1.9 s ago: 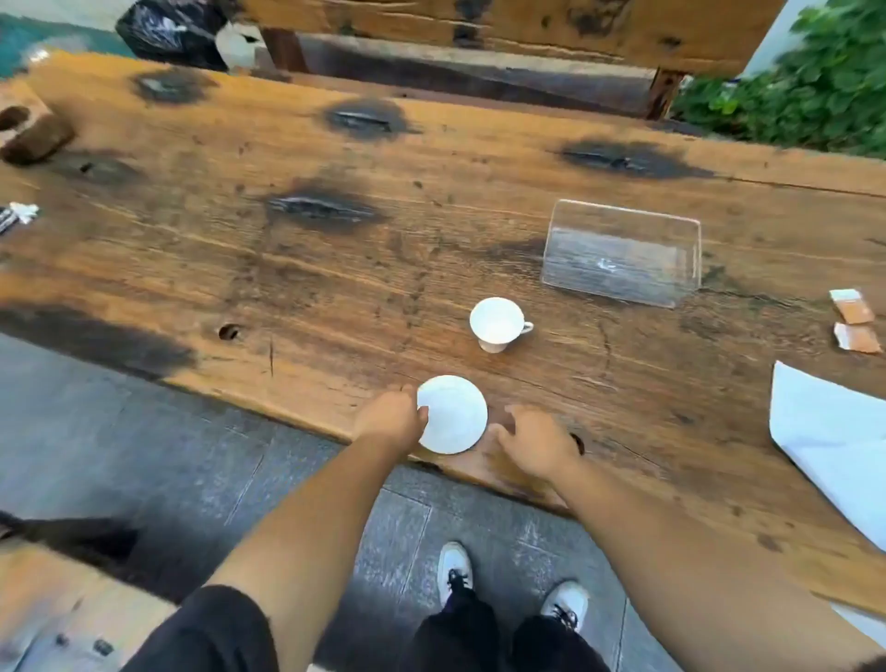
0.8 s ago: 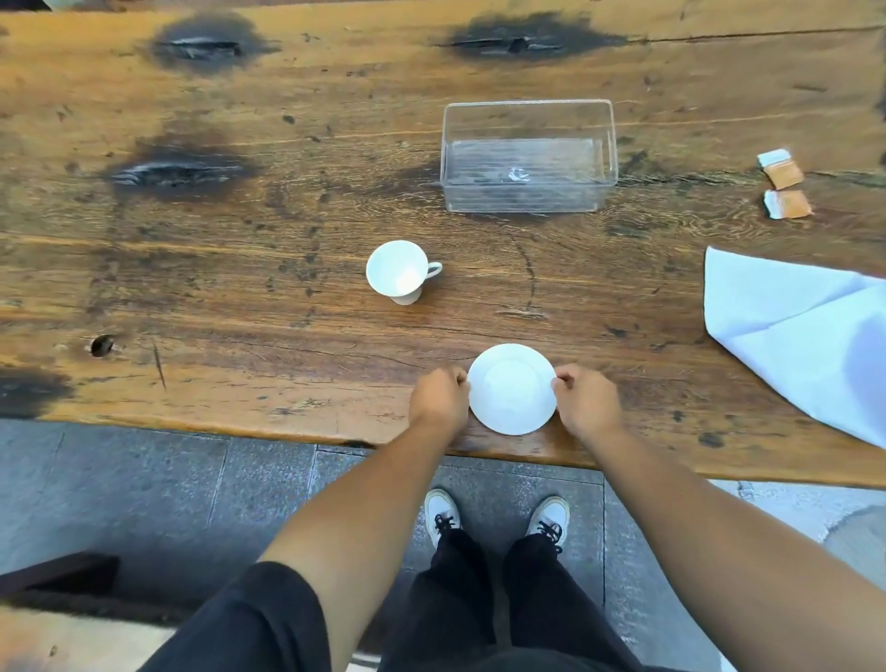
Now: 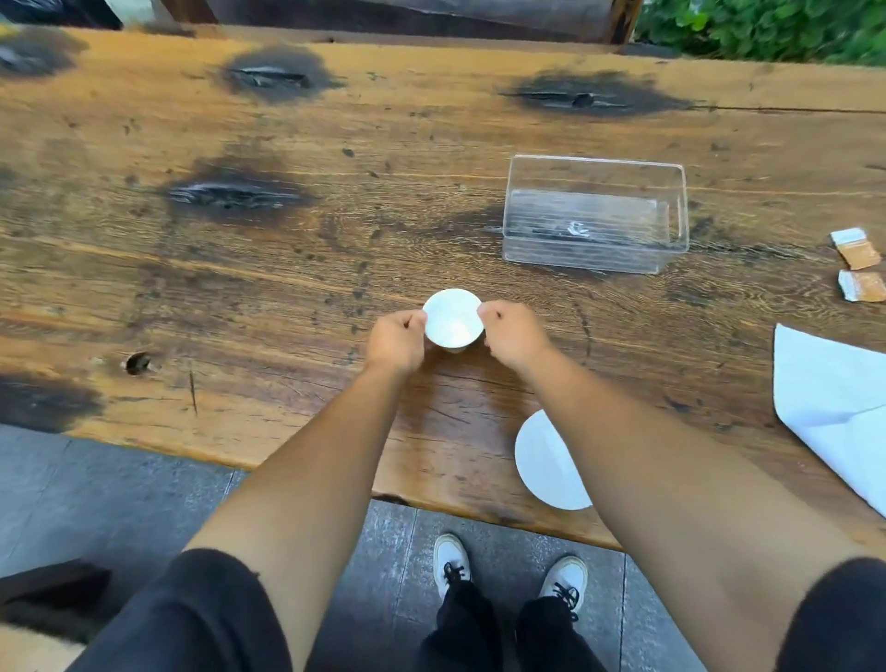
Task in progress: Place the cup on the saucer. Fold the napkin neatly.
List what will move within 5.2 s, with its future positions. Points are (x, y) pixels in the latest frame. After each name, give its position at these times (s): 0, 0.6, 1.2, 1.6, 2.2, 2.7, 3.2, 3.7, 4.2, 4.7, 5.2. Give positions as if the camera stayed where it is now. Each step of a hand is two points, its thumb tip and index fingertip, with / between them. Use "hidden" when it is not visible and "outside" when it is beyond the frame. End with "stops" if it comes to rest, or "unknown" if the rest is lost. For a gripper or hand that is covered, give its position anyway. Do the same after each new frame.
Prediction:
white teacup: (453, 319) (576, 439) (579, 455) stops
white cloth napkin: (838, 402) (838, 402) (838, 402) (838, 402) outside outside outside outside outside outside outside
left hand: (418, 313)/(431, 320) (533, 424)/(546, 440) (540, 436)/(527, 418) (857, 445)/(860, 397) outside outside outside outside (825, 472)/(838, 493) (729, 404)/(711, 391) (871, 516)/(854, 462)
right hand: (487, 305)/(477, 323) (620, 444)/(602, 466) (630, 452)/(626, 437) outside outside outside outside outside outside outside outside

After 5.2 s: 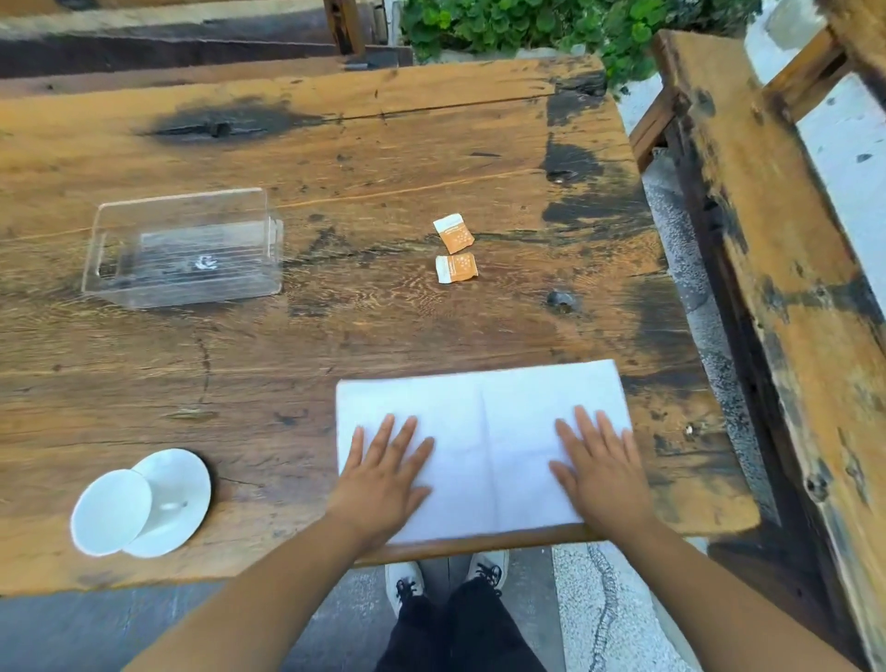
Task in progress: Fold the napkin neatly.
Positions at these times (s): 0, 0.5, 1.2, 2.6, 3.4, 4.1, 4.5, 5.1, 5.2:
white cloth napkin: (487, 452) (503, 441) (468, 436) (439, 449) (471, 448) (467, 472) (467, 432) (464, 417) (465, 418)
left hand: (428, 482)/(429, 434) (440, 471)/(440, 423) (390, 511)/(382, 463) (381, 374)/(383, 345) (413, 575)/(428, 523) (396, 554)/(408, 548) (391, 414)/(389, 406) (418, 423)/(421, 389) (428, 437)/(437, 401)
right hand: (555, 460)/(559, 422) (635, 451)/(634, 454) (410, 426)/(426, 419) (490, 439)/(482, 405) (541, 579)/(534, 524) (549, 543)/(538, 528) (528, 398)/(529, 393) (505, 403)/(520, 373) (482, 444)/(491, 413)

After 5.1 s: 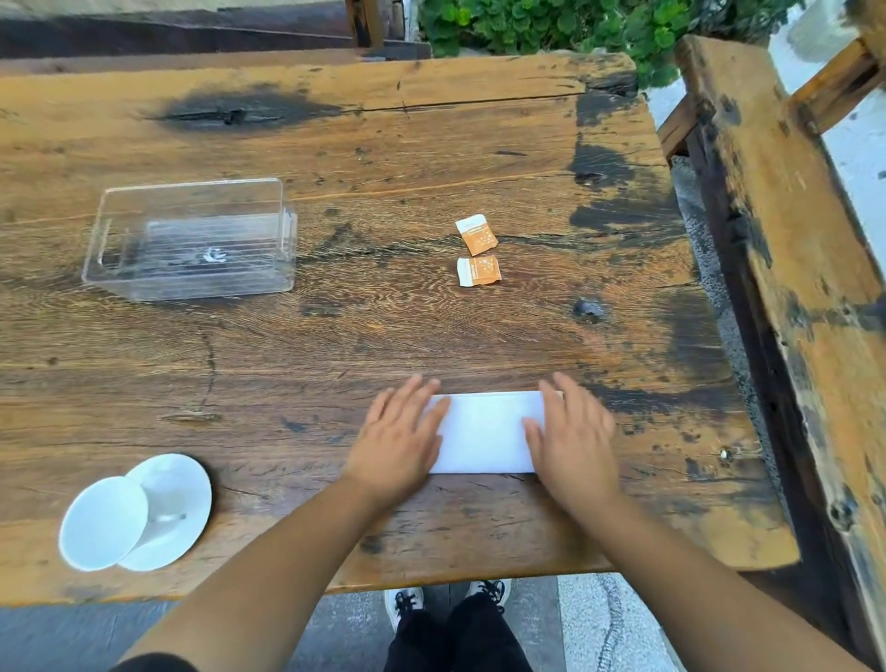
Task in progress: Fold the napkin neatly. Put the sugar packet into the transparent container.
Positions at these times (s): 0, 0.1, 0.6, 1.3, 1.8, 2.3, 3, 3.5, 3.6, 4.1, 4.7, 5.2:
white cloth napkin: (485, 432) (486, 433) (457, 462) (458, 490) (457, 458) (455, 454) (340, 502) (333, 512) (333, 510) (333, 510) hidden hidden
orange and white sugar packet: (476, 234) (476, 234) (476, 234) (476, 234) (476, 234) (476, 234) (476, 234) (476, 234) (476, 234) (476, 234) (370, 228) (255, 222)
orange and white sugar packet: (479, 272) (479, 272) (479, 272) (479, 272) (479, 272) (479, 272) (479, 272) (479, 272) (479, 272) (479, 272) (516, 298) (332, 225)
left hand: (436, 437)/(440, 401) (445, 453)/(456, 414) (443, 555)/(437, 510) (429, 518)/(440, 517) (425, 440)/(410, 456) (449, 474)/(443, 420) (306, 540)/(303, 482) (285, 540)/(280, 481) (295, 503)/(288, 446) (407, 270)/(400, 256) (482, 229)/(501, 226) (255, 212)/(243, 212)
right hand: (530, 419)/(546, 388) (504, 463)/(513, 429) (498, 542)/(487, 492) (499, 522)/(509, 546) (490, 439)/(507, 439) (461, 475)/(469, 432) (327, 542)/(347, 491) (309, 545)/(333, 493) (341, 495)/(361, 447) (492, 270)/(498, 274) (518, 301)/(530, 302) (341, 230)/(342, 216)

